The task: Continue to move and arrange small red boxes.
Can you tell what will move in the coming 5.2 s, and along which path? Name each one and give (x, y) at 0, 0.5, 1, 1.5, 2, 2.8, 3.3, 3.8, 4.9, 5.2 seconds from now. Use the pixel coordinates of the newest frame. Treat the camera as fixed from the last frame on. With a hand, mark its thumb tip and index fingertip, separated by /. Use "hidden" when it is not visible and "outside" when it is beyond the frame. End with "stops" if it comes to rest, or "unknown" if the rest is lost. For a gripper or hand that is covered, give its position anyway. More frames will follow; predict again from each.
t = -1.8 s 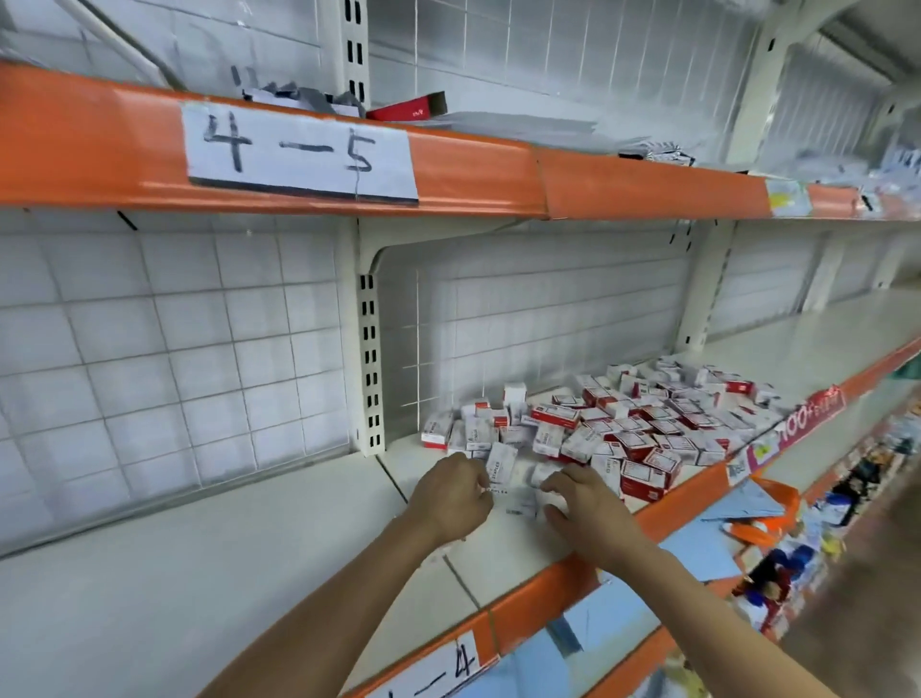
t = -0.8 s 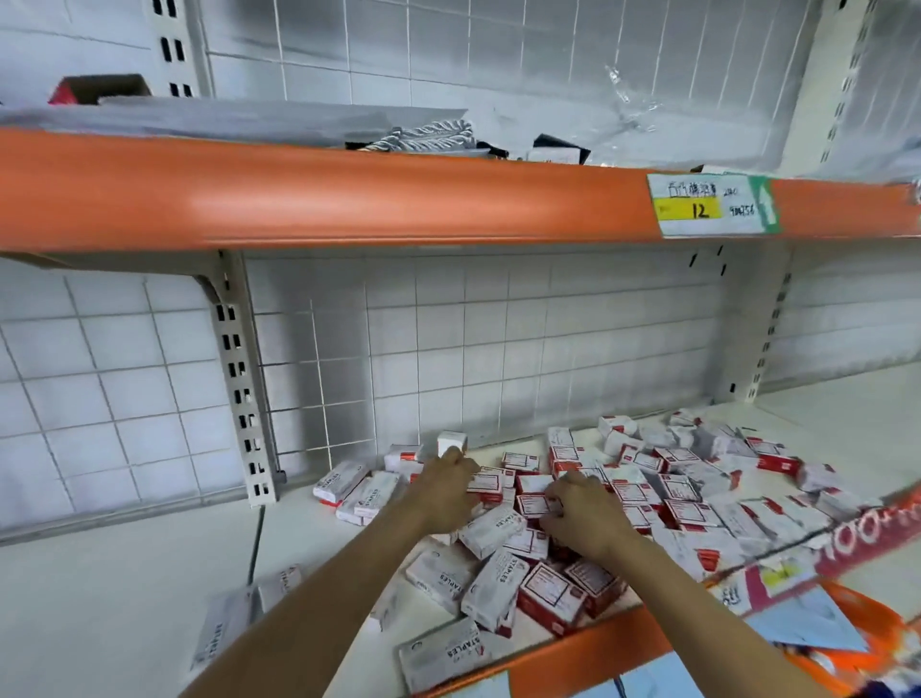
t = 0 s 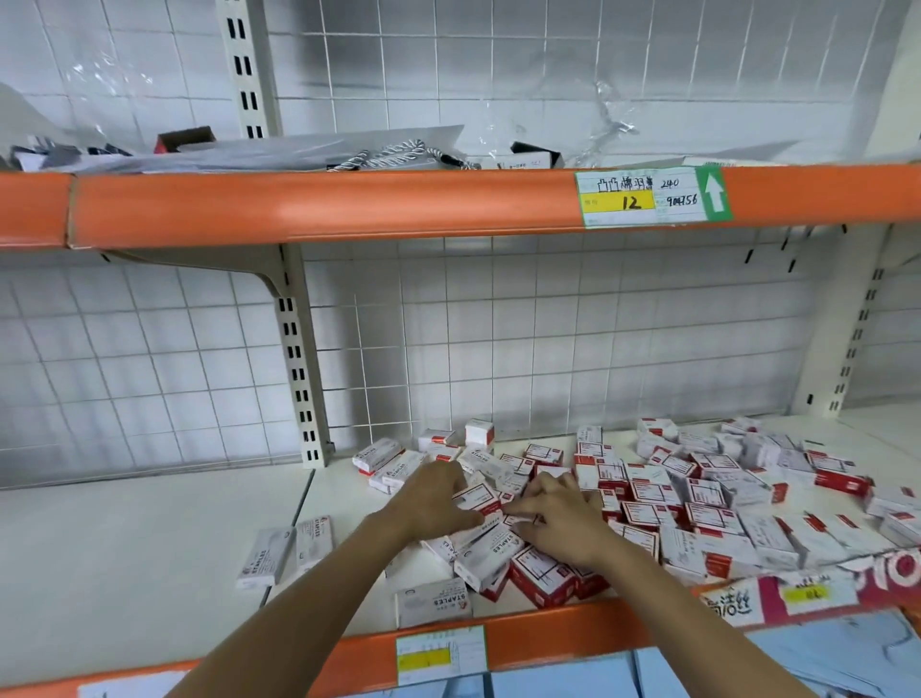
small red staple box: (476, 499) (415, 521) (405, 522) (385, 519) (237, 548) outside outside outside outside outside
small red staple box: (541, 574) (541, 574) (489, 576) (471, 545) (313, 543) outside outside outside outside outside
left hand: (479, 513)/(459, 490) (419, 534)/(397, 513) (415, 535)/(391, 517) (393, 531)/(379, 500) (242, 566)/(232, 523) outside outside outside outside outside
right hand: (508, 520)/(499, 501) (509, 530)/(499, 519) (477, 571)/(473, 537) (461, 565)/(456, 524) (288, 572)/(306, 531) outside/(5, 581) outside outside outside outside

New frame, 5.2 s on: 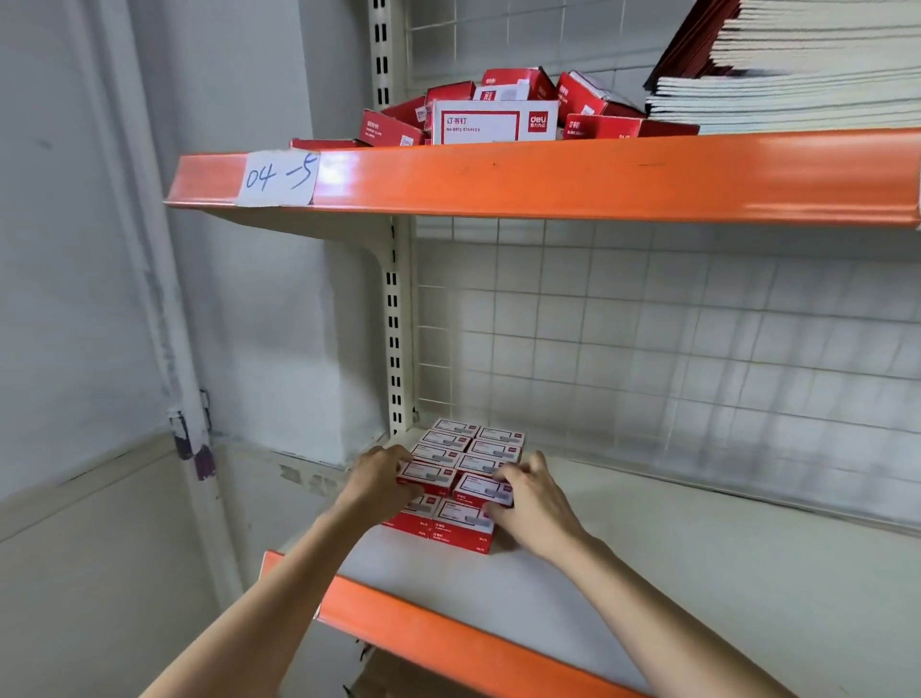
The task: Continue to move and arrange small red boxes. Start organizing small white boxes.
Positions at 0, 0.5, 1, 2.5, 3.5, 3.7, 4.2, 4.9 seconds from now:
small white staple box: hidden hidden hidden outside outside outside (896, 630) (643, 569)
small white staple box: hidden hidden hidden outside outside outside outside (907, 634)
left hand: (417, 484)/(410, 451) (417, 477)/(412, 449) (560, 489)/(564, 482) outside outside outside outside (766, 621)/(746, 578)
right hand: (481, 494)/(489, 464) (472, 485)/(473, 459) (610, 508)/(585, 487) outside outside outside outside (888, 641)/(843, 592)

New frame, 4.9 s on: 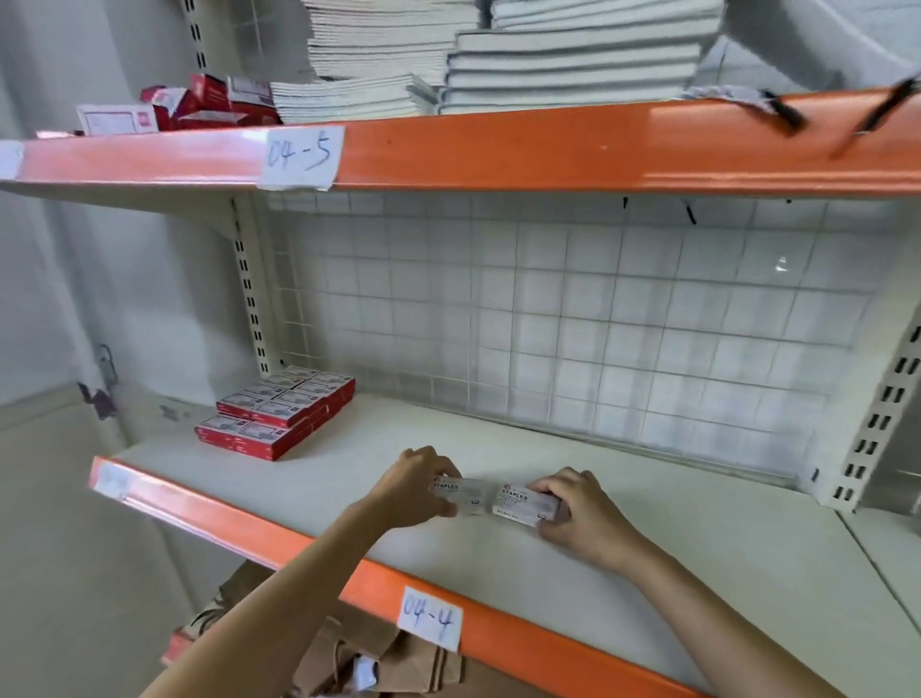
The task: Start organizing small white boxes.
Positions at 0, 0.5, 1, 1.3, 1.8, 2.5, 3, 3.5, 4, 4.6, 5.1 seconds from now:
small white staple box: (462, 494) (395, 441) (400, 417) (395, 414) stops
small white staple box: (525, 504) (451, 453) (436, 425) stops
small white staple box: hidden hidden hidden hidden hidden hidden hidden outside outside (859, 595) (617, 520)
small white staple box: outside outside outside outside outside outside outside outside outside outside (702, 555)
left hand: (454, 503)/(458, 476) (393, 448)/(394, 421) (395, 422)/(400, 399) (392, 420)/(395, 394) (486, 435)/(497, 425) outside outside outside outside (820, 584)/(826, 552) (598, 520)/(603, 494)
right hand: (533, 515)/(521, 484) (456, 461)/(459, 440) (445, 433)/(447, 417) (446, 432)/(450, 415) (520, 449)/(514, 431) outside outside outside outside outside (683, 565)/(674, 520)

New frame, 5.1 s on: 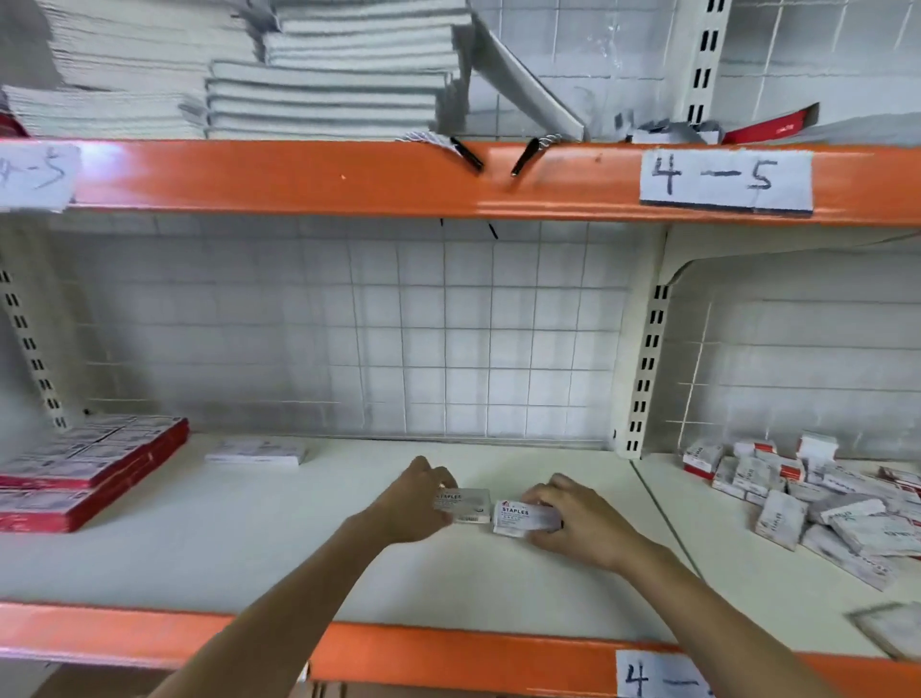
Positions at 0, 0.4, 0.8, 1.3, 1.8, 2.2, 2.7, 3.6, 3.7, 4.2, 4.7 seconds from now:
small white staple box: (462, 505) (372, 511) (258, 492) (238, 473) (238, 467) (243, 467) (228, 464) stops
small white staple box: (527, 518) (424, 507) (322, 494) (270, 471) stops
small white staple box: (889, 629) hidden hidden hidden hidden hidden hidden (897, 631) (882, 621) (758, 584) (751, 570)
small white staple box: hidden hidden hidden hidden hidden hidden hidden (900, 539) (900, 539) (900, 539) (822, 573)
left hand: (448, 510)/(452, 485) (351, 512)/(362, 489) (230, 491)/(244, 468) (199, 476)/(213, 451) (209, 467)/(215, 449) (227, 461)/(236, 443) (385, 469)/(393, 461) (830, 607)/(810, 581) (866, 619)/(828, 578) (753, 588)/(744, 542) (807, 590)/(729, 516)
right hand: (517, 531)/(510, 495) (408, 515)/(408, 484) (313, 500)/(315, 474) (283, 470)/(284, 458) (272, 463)/(269, 459) (293, 457)/(293, 447) (449, 483)/(434, 469) outside/(904, 586) outside/(894, 590) (872, 584)/(862, 556) (873, 592)/(830, 549)

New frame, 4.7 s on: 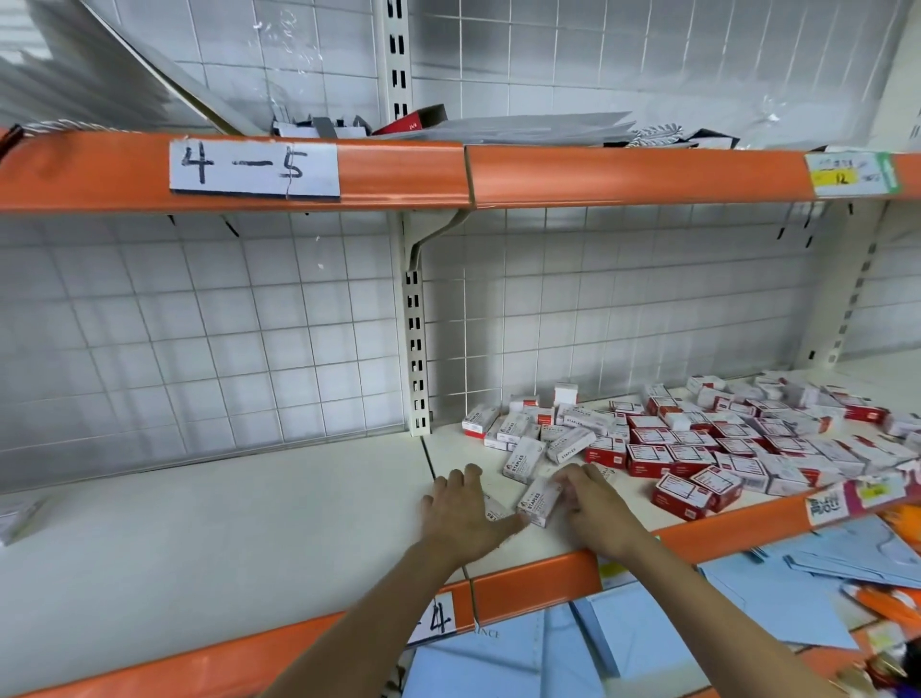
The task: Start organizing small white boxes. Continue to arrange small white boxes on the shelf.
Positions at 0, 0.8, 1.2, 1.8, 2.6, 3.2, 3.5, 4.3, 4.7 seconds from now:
small white staple box: (494, 509) (396, 491) (235, 521) outside outside outside stops
small white staple box: (540, 498) (473, 491) (313, 509) (43, 567) outside outside stops
small white staple box: hidden (593, 479) (593, 479) hidden hidden hidden hidden hidden (575, 496)
left hand: (524, 515)/(479, 468) (395, 508)/(406, 473) (237, 538)/(246, 501) outside outside outside (138, 509)/(147, 499) (490, 482)/(482, 462) (541, 469)/(506, 444)
right hand: (572, 503)/(550, 476) (473, 506)/(468, 476) (309, 521)/(316, 490) (40, 579)/(58, 546) outside (58, 525)/(54, 520) (203, 495)/(189, 485) (578, 490)/(564, 464) (593, 502)/(570, 478)

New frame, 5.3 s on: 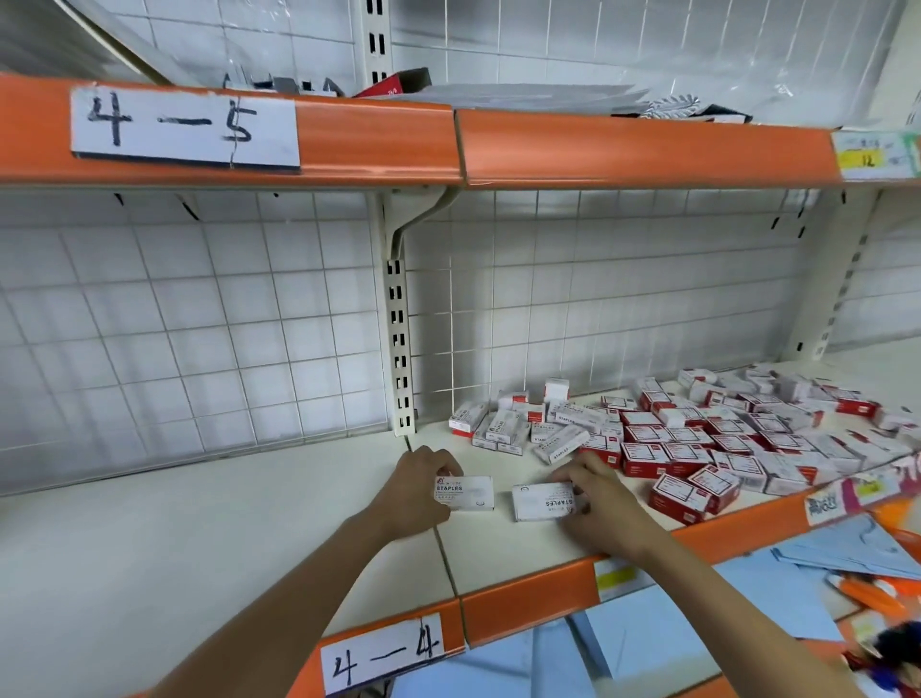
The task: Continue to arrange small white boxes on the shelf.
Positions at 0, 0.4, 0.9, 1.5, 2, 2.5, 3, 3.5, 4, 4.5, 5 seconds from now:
small white staple box: (465, 494) (458, 496) (415, 500) (324, 517) (81, 561) outside outside outside outside outside hidden
small white staple box: (544, 501) (526, 504) (478, 513) (387, 505) (183, 532) outside outside outside outside outside hidden
left hand: (444, 506)/(457, 475) (442, 509)/(448, 475) (410, 521)/(389, 481) (320, 536)/(318, 501) (67, 585)/(67, 545) outside outside outside outside (260, 515)/(263, 507) (479, 492)/(474, 480)
right hand: (565, 510)/(542, 478) (552, 496)/(530, 468) (475, 529)/(451, 481) (395, 520)/(378, 488) (194, 545)/(190, 515) outside outside outside (9, 570)/outside (315, 510)/(312, 487) (535, 487)/(529, 466)

